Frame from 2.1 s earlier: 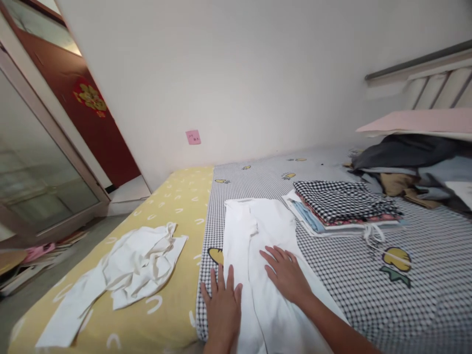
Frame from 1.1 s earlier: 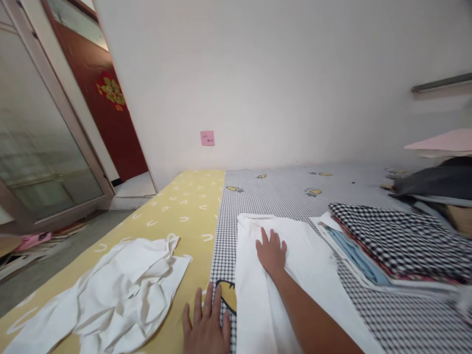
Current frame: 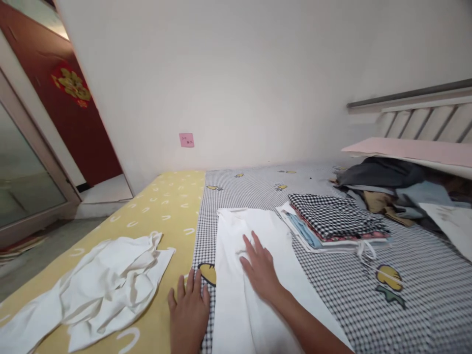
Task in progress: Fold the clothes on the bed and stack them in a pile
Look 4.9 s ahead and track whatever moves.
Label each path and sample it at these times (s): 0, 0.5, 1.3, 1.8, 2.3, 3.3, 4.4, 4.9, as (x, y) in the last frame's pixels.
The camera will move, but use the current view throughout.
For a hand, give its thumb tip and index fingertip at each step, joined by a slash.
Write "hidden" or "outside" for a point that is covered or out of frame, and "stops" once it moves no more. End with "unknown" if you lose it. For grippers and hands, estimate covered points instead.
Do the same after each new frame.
white collared shirt: (262, 280) (256, 287) (262, 296) (250, 290) (251, 273) (251, 289) (241, 268) (254, 291)
right hand: (245, 258)/(243, 238) (235, 260)/(232, 242) (333, 330)/(344, 340) (259, 337)/(252, 325) (271, 230)/(274, 238) (267, 285)/(261, 268) (249, 228)/(252, 222) (293, 275)/(285, 260)

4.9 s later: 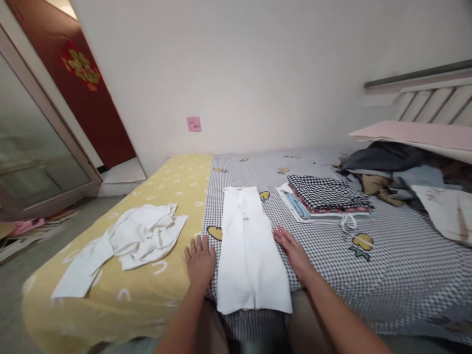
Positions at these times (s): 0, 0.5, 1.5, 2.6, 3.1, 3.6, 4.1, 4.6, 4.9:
white collared shirt: (249, 246) (249, 244) (258, 272) (251, 245) (246, 244) (251, 246) (249, 242) (248, 243) (252, 241)
left hand: (209, 249)/(205, 238) (211, 281)/(211, 260) (234, 310)/(246, 300) (231, 214)/(231, 214) (229, 217)/(229, 219) (228, 220)/(229, 221) (247, 238)/(243, 225) (248, 244)/(243, 229) (249, 244)/(242, 229)
right hand: (279, 234)/(275, 226) (290, 275)/(275, 255) (294, 305)/(290, 305) (261, 215)/(257, 212) (254, 215)/(251, 200) (241, 232)/(239, 221) (240, 232)/(239, 221) (242, 213)/(239, 207) (249, 211)/(247, 203)

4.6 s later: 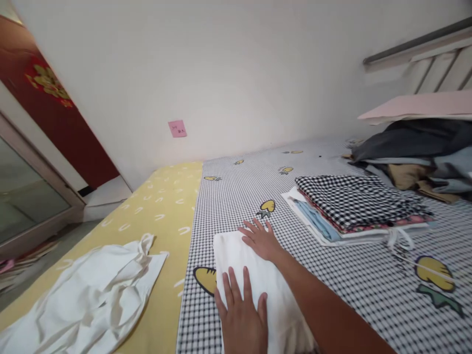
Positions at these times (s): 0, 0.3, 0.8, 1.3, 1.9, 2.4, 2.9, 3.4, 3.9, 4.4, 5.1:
white collared shirt: (257, 285) (262, 283) (258, 277) (258, 283) (248, 268) (286, 306) (256, 223) (267, 298) stops
left hand: (257, 293)/(247, 269) (258, 292)/(246, 268) (245, 299)/(239, 279) outside/(225, 340) outside outside outside outside outside outside/(220, 347) (223, 285)/(224, 290)
right hand: (243, 239)/(239, 229) (253, 239)/(249, 224) (299, 317)/(283, 289) outside/(252, 322) (271, 313)/(249, 296) (302, 309)/(279, 278) (275, 254)/(265, 230) outside/(297, 333) (384, 353)/(365, 330) (303, 275)/(299, 284) unknown

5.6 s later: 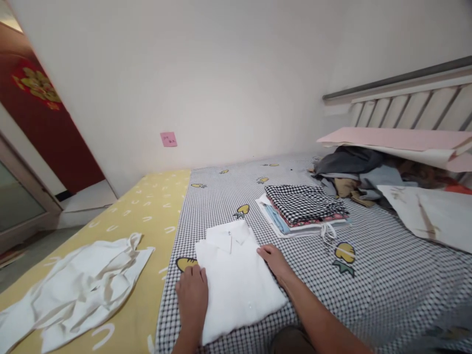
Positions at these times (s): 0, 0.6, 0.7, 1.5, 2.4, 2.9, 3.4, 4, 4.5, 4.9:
left hand: (200, 270)/(200, 275) (200, 270)/(200, 275) (200, 270)/(200, 274) (199, 272)/(199, 273) (194, 259)/(198, 267) (195, 260)/(195, 258) (222, 257)/(223, 243) (204, 242)/(196, 234) (210, 236)/(206, 239) (209, 239)/(208, 241)
right hand: (256, 247)/(259, 256) (259, 242)/(260, 258) (257, 241)/(256, 255) (258, 241)/(257, 242) (243, 271)/(239, 257) stops

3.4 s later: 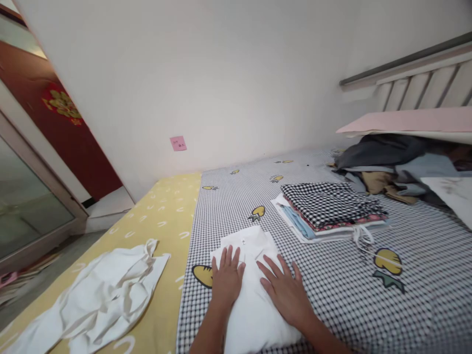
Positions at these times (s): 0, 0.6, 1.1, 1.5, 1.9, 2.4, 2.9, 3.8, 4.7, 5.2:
white collared shirt: (252, 285) (251, 287) (250, 282) (254, 280) (254, 286) (256, 276) (258, 282) (258, 289) (256, 292) (257, 287)
left hand: (241, 264)/(240, 249) (220, 247)/(211, 239) (225, 241)/(222, 244) (225, 244)/(224, 246) (243, 270)/(244, 251) (241, 282)/(241, 261) (242, 281)/(240, 263) (239, 285)/(237, 267) outside (237, 330)/(241, 337)
right hand: (263, 279)/(257, 263) (264, 279)/(258, 263) (264, 278)/(258, 262) (264, 278)/(260, 262) (265, 276)/(260, 263) (266, 232)/(267, 230) (255, 236)/(258, 227) (260, 257)/(258, 245) outside outside

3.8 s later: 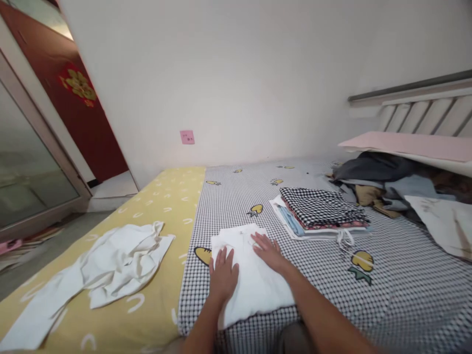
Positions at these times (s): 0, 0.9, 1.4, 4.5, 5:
white collared shirt: (249, 270) (250, 282) (258, 278) (328, 196) (327, 210)
left hand: (232, 265)/(232, 251) (207, 319)/(219, 322) (228, 297)/(231, 304) unknown
right hand: (253, 245)/(252, 235) (282, 353)/(273, 340) (272, 351)/(262, 334) (344, 229)/(340, 210) (276, 267)/(271, 253)

